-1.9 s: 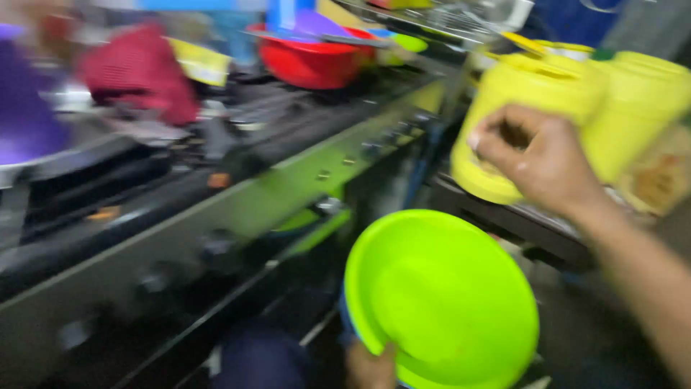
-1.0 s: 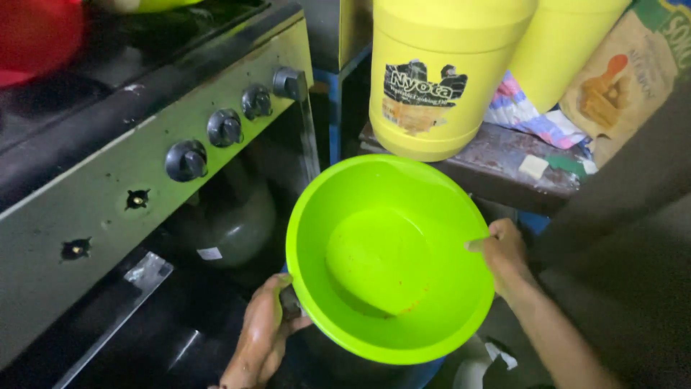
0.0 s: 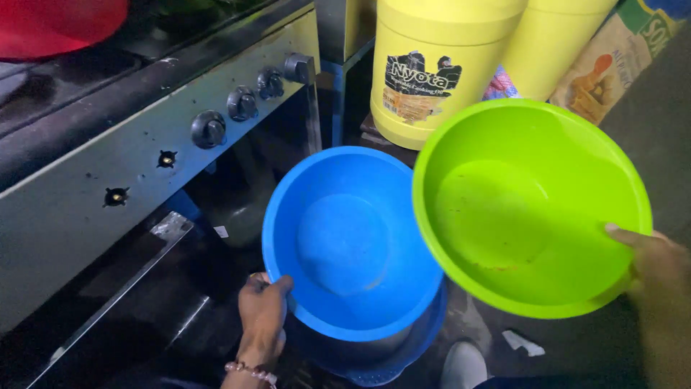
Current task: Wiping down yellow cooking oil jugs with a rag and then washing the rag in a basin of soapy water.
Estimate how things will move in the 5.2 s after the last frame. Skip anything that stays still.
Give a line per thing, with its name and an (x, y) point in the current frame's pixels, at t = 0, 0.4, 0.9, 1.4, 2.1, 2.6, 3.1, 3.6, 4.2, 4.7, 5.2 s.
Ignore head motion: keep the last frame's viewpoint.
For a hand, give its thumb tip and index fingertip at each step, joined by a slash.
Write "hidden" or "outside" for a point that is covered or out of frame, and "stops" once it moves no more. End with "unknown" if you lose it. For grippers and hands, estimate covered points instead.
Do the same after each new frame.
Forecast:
lime green plastic basin: (527, 210) (542, 264) (521, 258) (428, 281) (361, 281) stops
small bright blue plastic basin: (351, 243) (343, 229) (326, 201) (327, 184) (359, 205) (429, 254) (440, 265) (532, 297) (539, 297) (509, 286) (509, 286)
white, yellow and navy rag: hidden hidden hidden hidden (271, 255) (326, 239) (386, 270) (352, 331) (342, 317) (342, 271) (300, 266)
left hand: (290, 283)/(277, 284) (283, 279)/(273, 281) (280, 267)/(270, 261) (277, 255)/(270, 245) (309, 270)/(303, 266) (333, 258)/(340, 246) (361, 264)/(373, 255) (347, 313)/(344, 294) (324, 309)/(332, 287) (302, 297)/(319, 256) (285, 273)/(291, 269)
right hand: (616, 268)/(607, 228) (611, 252)/(637, 263) (597, 242)/(607, 241) (445, 229)/(475, 235) (450, 204)/(436, 198) (504, 264)/(502, 257) (514, 259)/(515, 258) (606, 290)/(612, 295) (609, 296)/(618, 299) (546, 202)/(544, 212) (550, 176)/(554, 173)

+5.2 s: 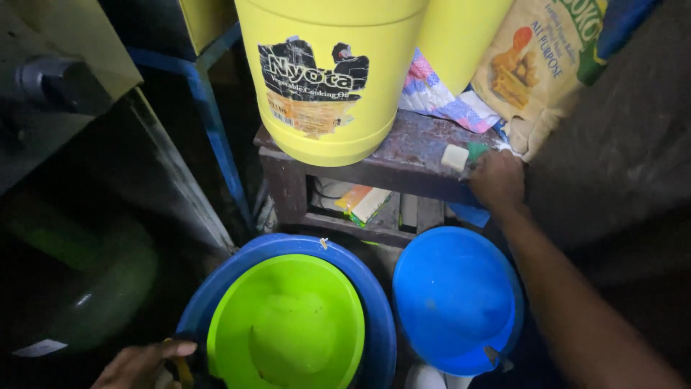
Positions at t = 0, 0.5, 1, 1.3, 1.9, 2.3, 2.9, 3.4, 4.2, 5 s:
lime green plastic basin: (286, 327) (286, 327) (286, 327) (286, 327) (286, 327) (294, 347) (268, 347) (299, 341) (290, 349) (249, 318)
white, yellow and navy rag: (184, 373) outside outside (340, 365) (376, 273) (369, 278) stops
white soap bar with green scouring pad: (463, 157) (449, 152) (445, 168) (445, 215) (447, 172) (407, 207) (381, 216) (383, 212) (371, 225) (353, 347)
left hand: (181, 359)/(191, 346) outside/(201, 342) (221, 379)/(232, 332) (324, 333)/(327, 306) (366, 276)/(367, 263) (263, 364)/(242, 348) (242, 365)/(233, 358) (246, 380)/(227, 375) (229, 382)/(221, 371) (205, 347)/(212, 328)
right hand: (481, 169)/(484, 164) (439, 165)/(445, 146) (439, 168)/(447, 154) (452, 191)/(444, 200) (455, 154)/(444, 160) (390, 203)/(392, 185) (365, 218)/(365, 196) (368, 211)/(371, 189) (350, 217)/(348, 220) (337, 348)/(339, 331)

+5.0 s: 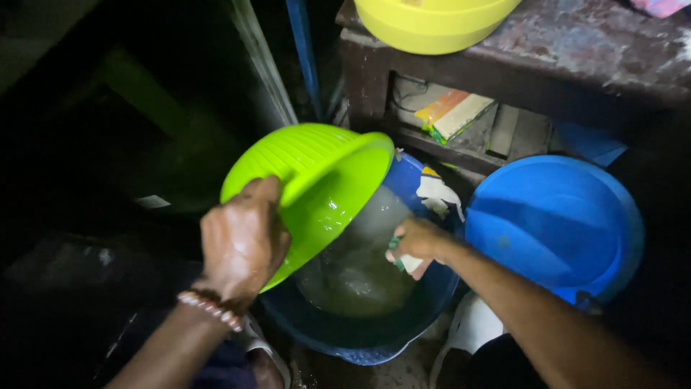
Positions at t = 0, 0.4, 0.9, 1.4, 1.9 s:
lime green plastic basin: (308, 201) (256, 193) (200, 238) (170, 257) (223, 218)
white soap bar with green scouring pad: (405, 257) (385, 260) (359, 265) (388, 235) (367, 214)
left hand: (267, 222)/(273, 206) (212, 192)/(216, 165) (157, 199)/(179, 167) (117, 196)/(146, 148) (158, 179)/(170, 126)
right hand: (389, 255)/(393, 241) (381, 260)/(380, 253) (339, 267)/(342, 256) (364, 256)/(394, 209) (341, 236)/(341, 219)

